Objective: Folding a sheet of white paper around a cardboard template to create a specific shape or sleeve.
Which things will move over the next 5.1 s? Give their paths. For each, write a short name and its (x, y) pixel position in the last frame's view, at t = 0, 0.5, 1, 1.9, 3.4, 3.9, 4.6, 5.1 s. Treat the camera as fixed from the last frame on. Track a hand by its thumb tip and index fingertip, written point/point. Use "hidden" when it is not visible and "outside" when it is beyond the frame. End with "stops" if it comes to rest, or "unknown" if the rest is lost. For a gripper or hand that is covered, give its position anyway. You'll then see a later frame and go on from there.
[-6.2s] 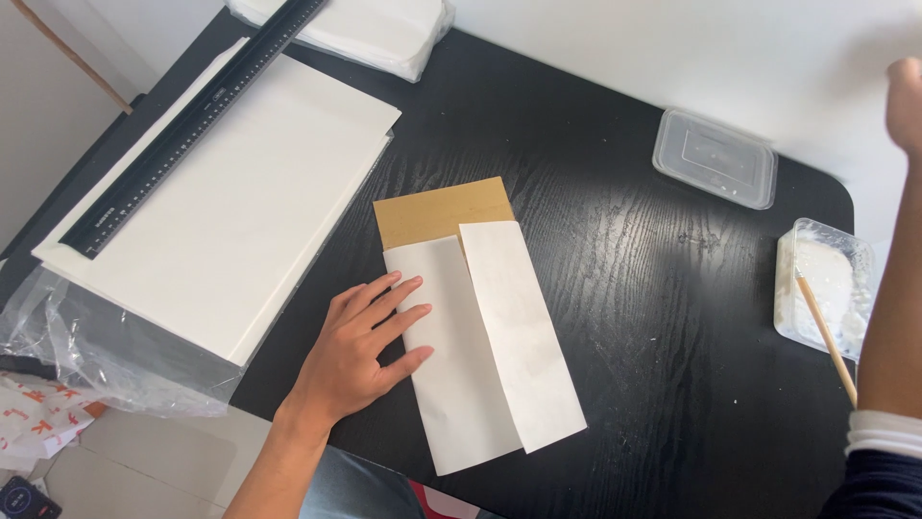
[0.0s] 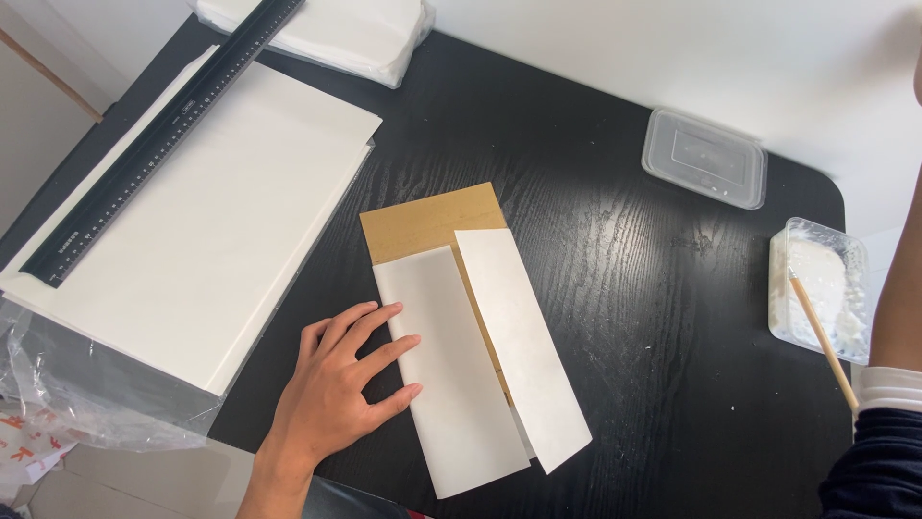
left hand: (418, 386)/(415, 345) (419, 384)/(416, 344) (418, 383)/(415, 343) (420, 390)/(417, 346) (407, 378)/(409, 342) (428, 380)/(433, 331) (438, 378)/(444, 327) (437, 379)/(446, 325)

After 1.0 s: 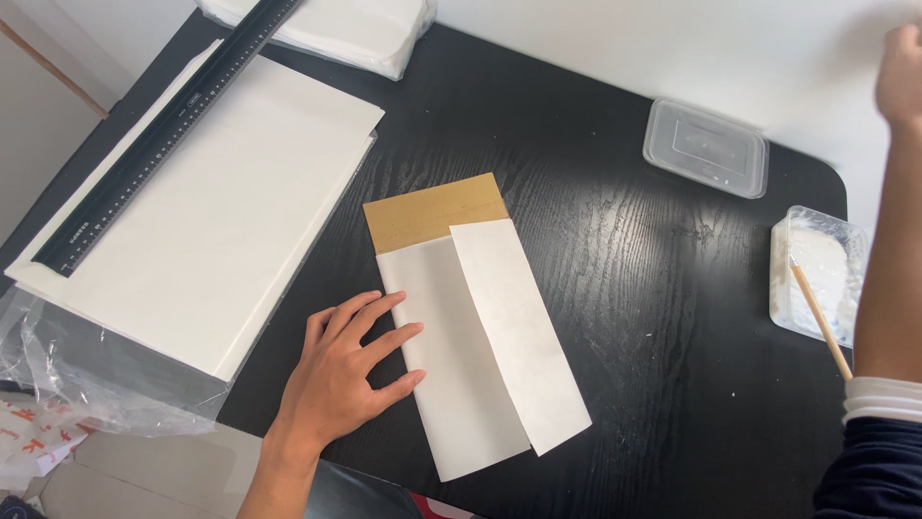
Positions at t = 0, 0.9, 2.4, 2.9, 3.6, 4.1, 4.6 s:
left hand: (421, 374)/(418, 334) (423, 380)/(420, 337) (410, 369)/(412, 333) (431, 370)/(435, 323) (440, 368)/(446, 318) stops

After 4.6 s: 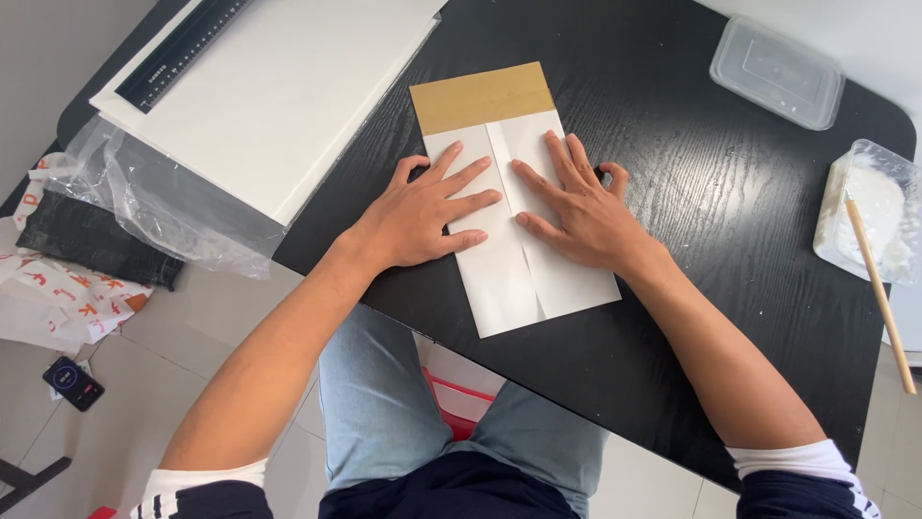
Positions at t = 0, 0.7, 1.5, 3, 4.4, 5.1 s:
left hand: (489, 237)/(498, 198) (449, 237)/(459, 205) (481, 222)/(523, 218) (490, 261)/(497, 217) (455, 217)/(465, 189) (430, 363)/(448, 338)
right hand: (515, 216)/(512, 167) (562, 187)/(563, 142) (539, 204)/(544, 154) (540, 200)/(561, 156) (526, 218)/(516, 177) (503, 217)/(494, 173)

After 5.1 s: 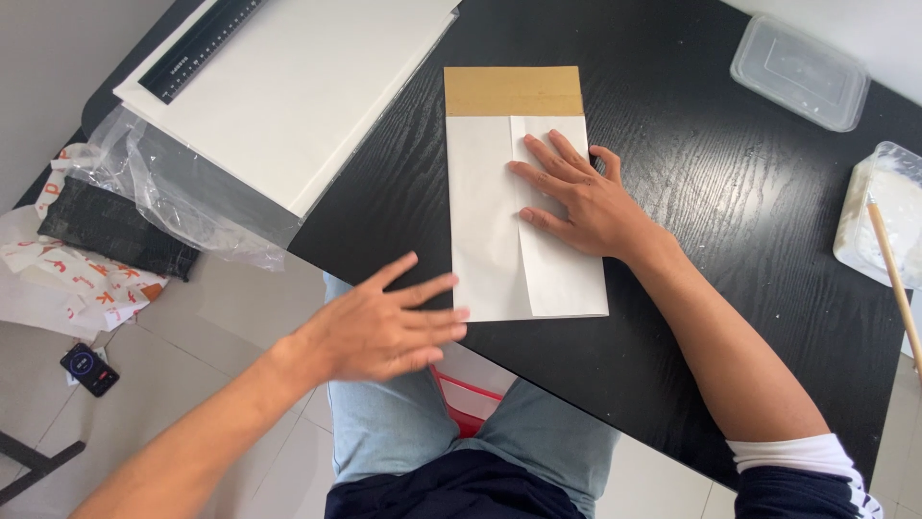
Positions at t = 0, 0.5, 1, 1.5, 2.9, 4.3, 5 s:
folded white paper sleeve: (524, 216) (525, 217) (529, 214) (528, 215) (512, 234) (512, 224) (512, 226)
brown cardboard template: (521, 189) (520, 190) (521, 189) (520, 189) (504, 209) (509, 199) (509, 199)
left hand: (444, 356)/(461, 333) (462, 216)/(467, 207) (478, 211)/(495, 194) (482, 209)/(519, 207) (433, 238)/(433, 216) (435, 208)/(432, 182) (444, 218)/(438, 184)
right hand: (518, 213)/(510, 168) (580, 193)/(584, 147) (565, 199)/(568, 153) (553, 247)/(586, 195) (599, 233)/(590, 202) (588, 195)/(582, 171) (583, 199)/(578, 169)

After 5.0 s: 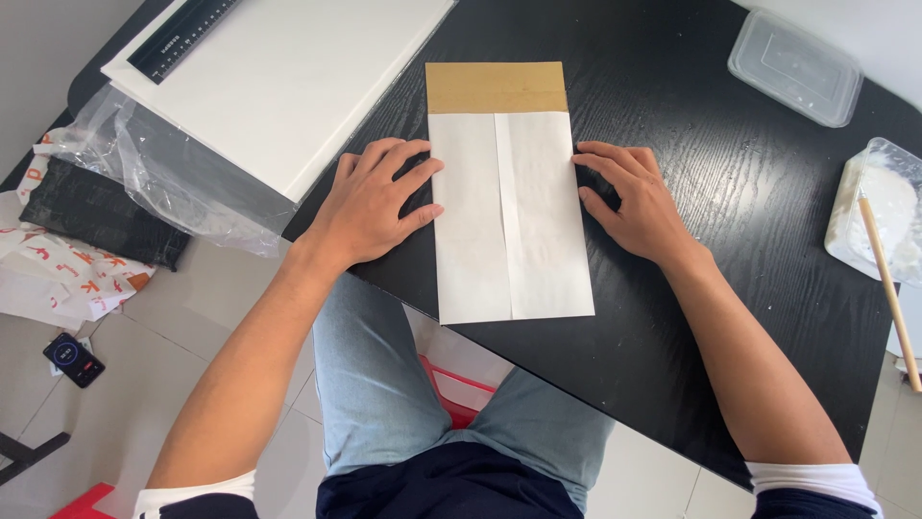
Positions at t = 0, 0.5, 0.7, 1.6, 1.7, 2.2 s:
left hand: (441, 206)/(436, 171) (441, 206)/(436, 172) (443, 208)/(436, 173) (428, 315)/(445, 315) (418, 336)/(447, 341) (420, 216)/(431, 200)
right hand: (581, 189)/(577, 158) (581, 191)/(571, 164) (583, 191)/(570, 166) (574, 195)/(568, 169) (575, 194)/(567, 168) (601, 194)/(586, 178)

